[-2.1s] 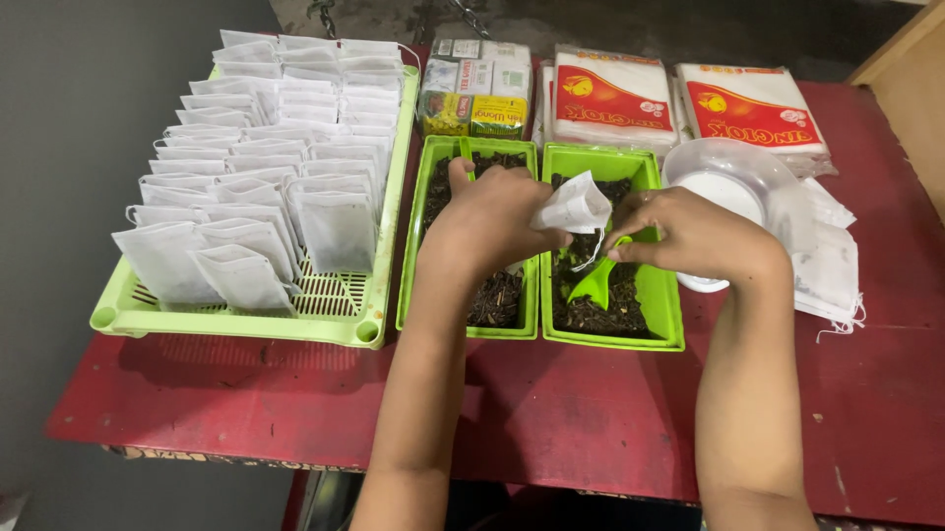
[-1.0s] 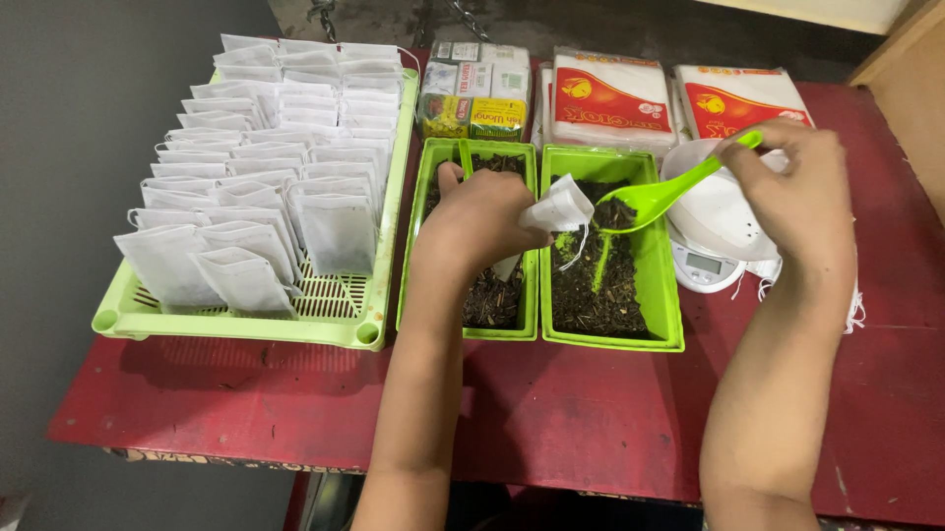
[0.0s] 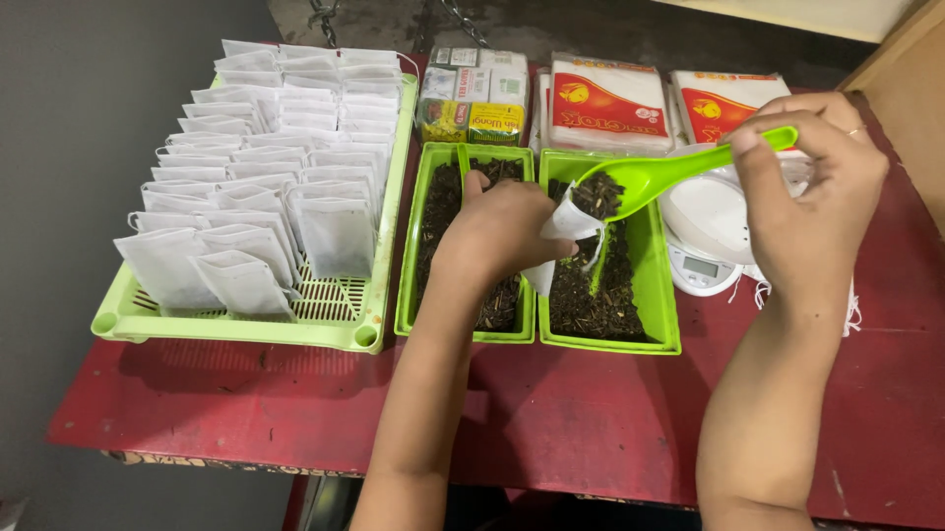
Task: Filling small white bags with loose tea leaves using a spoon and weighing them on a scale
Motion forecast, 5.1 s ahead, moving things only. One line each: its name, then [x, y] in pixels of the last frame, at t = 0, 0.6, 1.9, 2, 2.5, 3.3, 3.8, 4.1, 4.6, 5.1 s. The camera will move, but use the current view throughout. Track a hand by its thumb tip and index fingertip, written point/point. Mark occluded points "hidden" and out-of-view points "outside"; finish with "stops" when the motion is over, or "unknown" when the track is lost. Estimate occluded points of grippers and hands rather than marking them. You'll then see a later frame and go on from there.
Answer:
green plastic spoon: [667, 171] [649, 157] [606, 287] stops
small white drawstring bag: [563, 227] [552, 209] [547, 189] [554, 191] [601, 186] [642, 154] [643, 144] [646, 146] [632, 134] [635, 135]
left hand: [571, 250]/[534, 244] [559, 229]/[526, 219] [544, 216]/[517, 206] [554, 216]/[524, 207] [580, 255]/[547, 187] [605, 201]/[571, 198] [599, 215]/[564, 207] [603, 205]/[591, 177] [595, 190]/[559, 186] [597, 202]/[565, 191]
right hand: [746, 129]/[737, 131] [709, 175]/[703, 154] [615, 229]/[612, 218] [592, 221]/[591, 199] [641, 169]/[643, 164] [615, 214]/[618, 210] [616, 214]/[621, 195] [615, 204]/[626, 206] [611, 209]/[614, 211] [612, 205]/[622, 197]

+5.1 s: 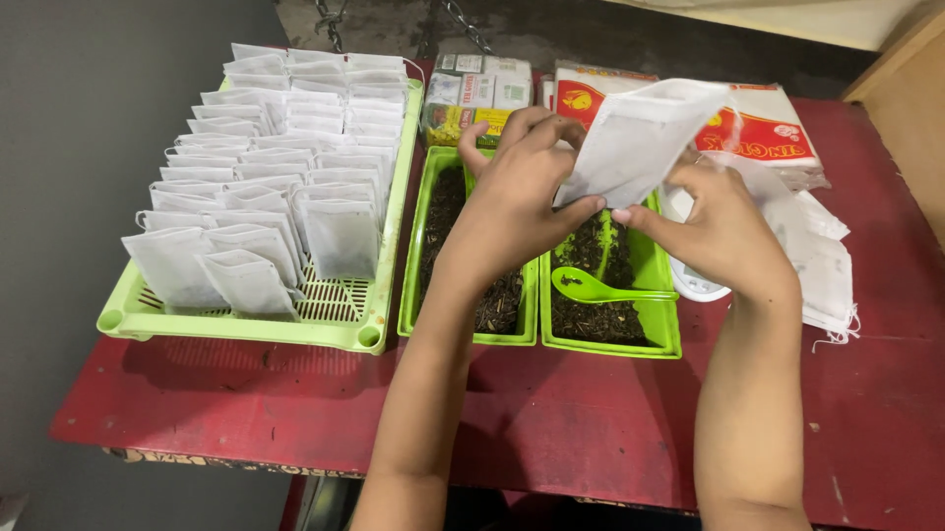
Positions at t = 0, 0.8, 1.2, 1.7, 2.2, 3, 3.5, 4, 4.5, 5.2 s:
small white drawstring bag: [638, 143] [648, 169] [645, 180] [644, 192] [618, 206] [620, 202] [618, 227] [611, 200] [613, 224] [603, 244]
left hand: [600, 209]/[568, 197] [596, 227]/[569, 220] [607, 235]/[590, 221] [643, 208]/[619, 175] [608, 190]/[598, 182] [612, 195]/[591, 164] [624, 222]/[614, 200] [584, 188]/[580, 186] [610, 213]/[595, 200] [641, 222]/[603, 208]
right hand: [615, 211]/[625, 203] [622, 213]/[628, 196] [627, 202]/[631, 206] [630, 201]/[645, 190] [671, 201]/[643, 161] [644, 181]/[651, 176] [628, 199]/[623, 190] [656, 183]/[660, 176] [636, 191]/[635, 187] [638, 205]/[633, 197]

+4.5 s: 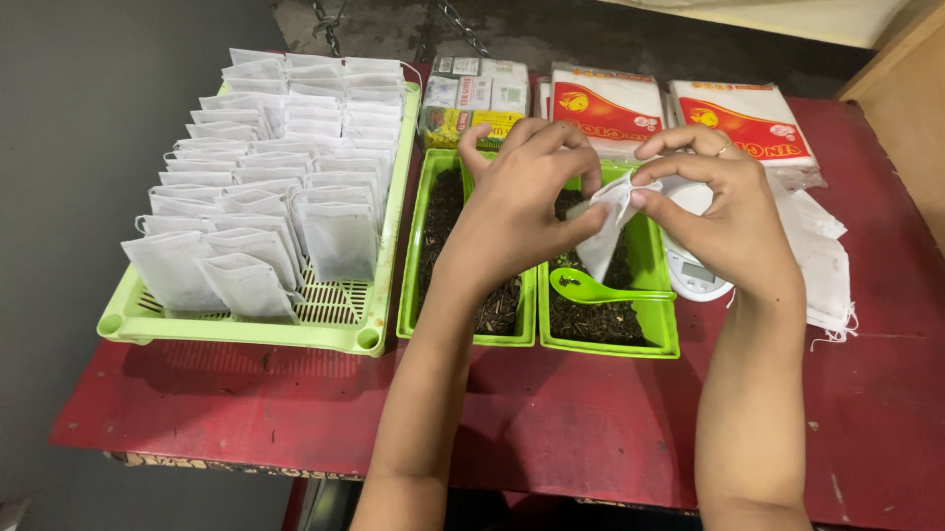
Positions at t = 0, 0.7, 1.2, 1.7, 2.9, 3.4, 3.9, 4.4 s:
green plastic spoon: [605, 292] [605, 292] [605, 292] [605, 292] [603, 284] [612, 242] hidden hidden
small white drawstring bag: [608, 223] [599, 242] [636, 201] [625, 197] [595, 182] [600, 189] [598, 192] [599, 198]
left hand: [605, 212]/[590, 199] [636, 220]/[598, 207] [600, 255]/[598, 220] [593, 236]/[573, 221] [553, 214]/[541, 188] [551, 218]/[545, 189] stops
right hand: [631, 190]/[630, 186] [633, 203]/[628, 195] [689, 179]/[700, 161] [669, 187]/[674, 170] [604, 286]/[621, 249] [643, 221]/[651, 213] [665, 186]/[651, 184] [628, 212]/[631, 201]

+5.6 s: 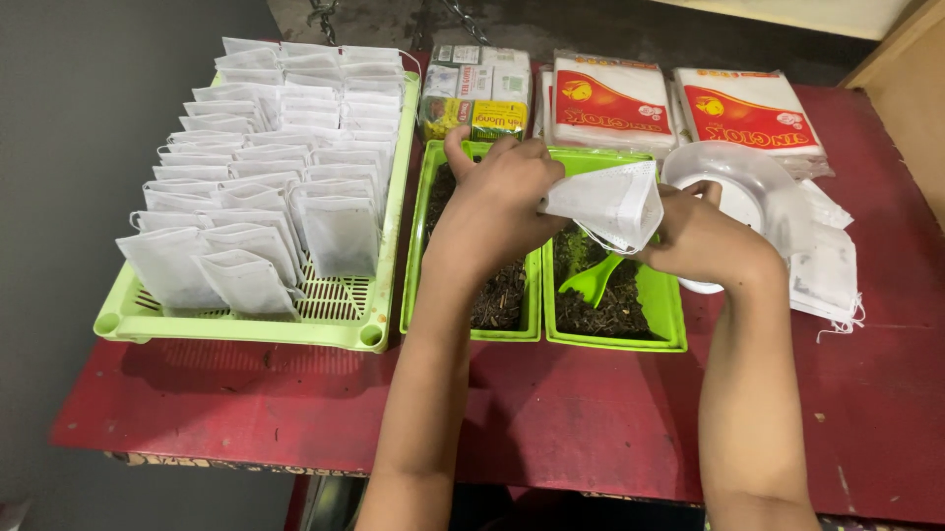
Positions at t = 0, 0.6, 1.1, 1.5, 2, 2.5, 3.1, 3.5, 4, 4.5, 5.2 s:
green plastic spoon: [602, 271] [634, 244] [717, 169] [697, 172] [681, 151] [698, 127] [606, 249] [610, 268] stops
small white drawstring bag: [607, 202] [590, 196] [559, 185] [588, 199] [581, 187] [563, 179] [551, 174] [560, 174] [589, 170] [605, 173] [632, 136]
left hand: [555, 225]/[549, 204] [554, 219]/[533, 212] [531, 204]/[501, 216] [560, 233]/[535, 242] [570, 236]/[533, 225] [545, 219]/[524, 215] [534, 213]/[514, 215] [539, 213]/[512, 209] [579, 216]/[557, 207] [584, 230]/[565, 177] [605, 193]/[582, 189]
right hand: [645, 252]/[630, 237] [679, 207]/[669, 213] [808, 137]/[790, 138] [783, 140]/[764, 144] [744, 140]/[737, 148] [785, 129]/[772, 118] [627, 224]/[633, 231] [638, 232]/[647, 244] [614, 181]/[624, 172] [644, 158]/[648, 157] [644, 182]/[632, 138]

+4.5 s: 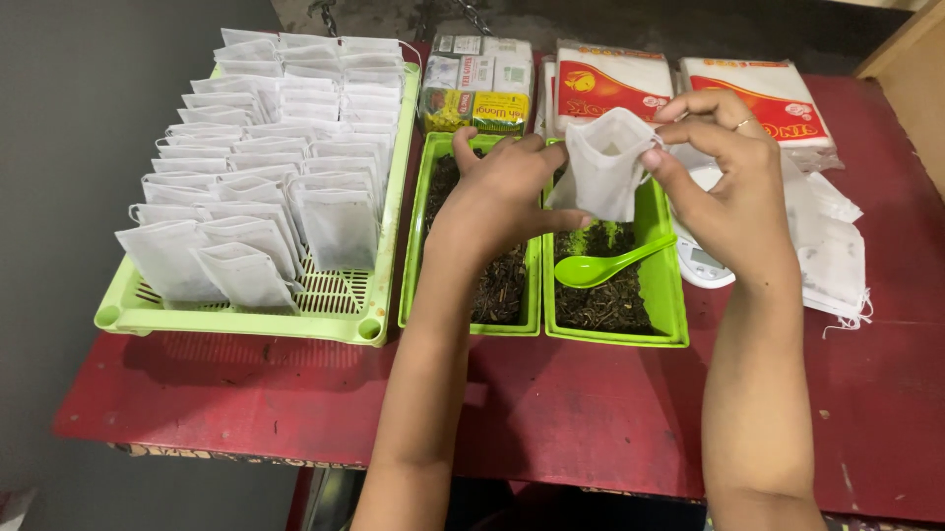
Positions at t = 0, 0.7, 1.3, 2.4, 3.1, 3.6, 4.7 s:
small white drawstring bag: [605, 165] [634, 127] [650, 117] [644, 104] [628, 127] [635, 127] [664, 152]
left hand: [584, 223]/[565, 170] [605, 186]/[581, 181] [621, 198]/[601, 191] [603, 180]/[588, 198] [626, 207]/[597, 167] [623, 216]/[608, 148] [622, 159]/[603, 184]
right hand: [646, 150]/[650, 148] [645, 175]/[634, 129] [642, 166]/[639, 139] [636, 165]/[636, 154] [625, 173]/[626, 166] [648, 162]/[642, 147] [633, 166]/[638, 125]

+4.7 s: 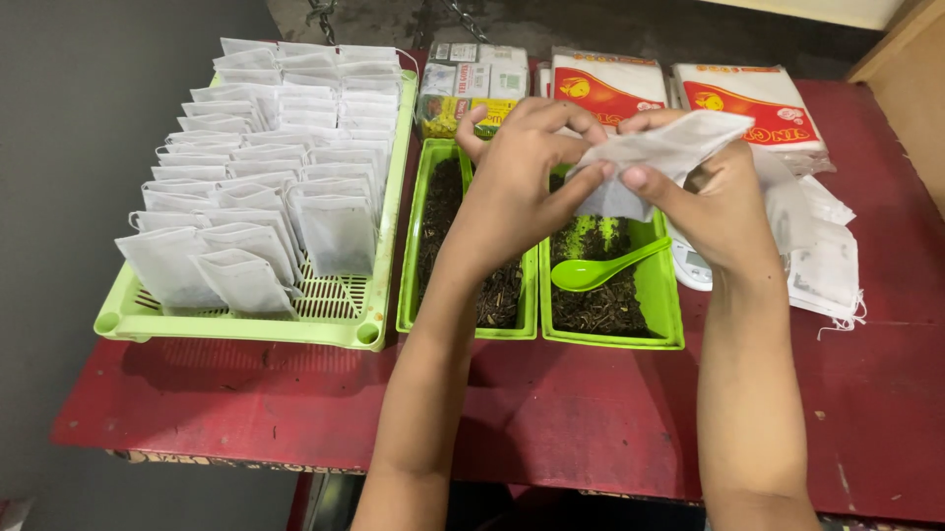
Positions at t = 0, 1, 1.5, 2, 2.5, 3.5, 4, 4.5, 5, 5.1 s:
small white drawstring bag: [654, 158] [630, 181] [605, 193] [601, 213] [617, 201] [598, 194] [602, 210] [609, 210] [615, 195] [611, 199]
left hand: [613, 165]/[596, 190] [633, 193]/[609, 162] [596, 164]/[597, 160] [606, 176]/[605, 174] [629, 191]/[620, 145] [596, 162]/[597, 158] [622, 189]/[617, 189] [626, 179]/[603, 164] [595, 259]/[576, 217] [588, 264]/[559, 218]
right hand: [624, 172]/[628, 132] [622, 169]/[631, 176] [663, 175]/[623, 153] [620, 173]/[623, 169] [630, 165]/[630, 158] [616, 190]/[620, 151] [616, 186]/[631, 179] [636, 176]/[648, 169] [663, 176]/[674, 157] [657, 175]/[668, 158]

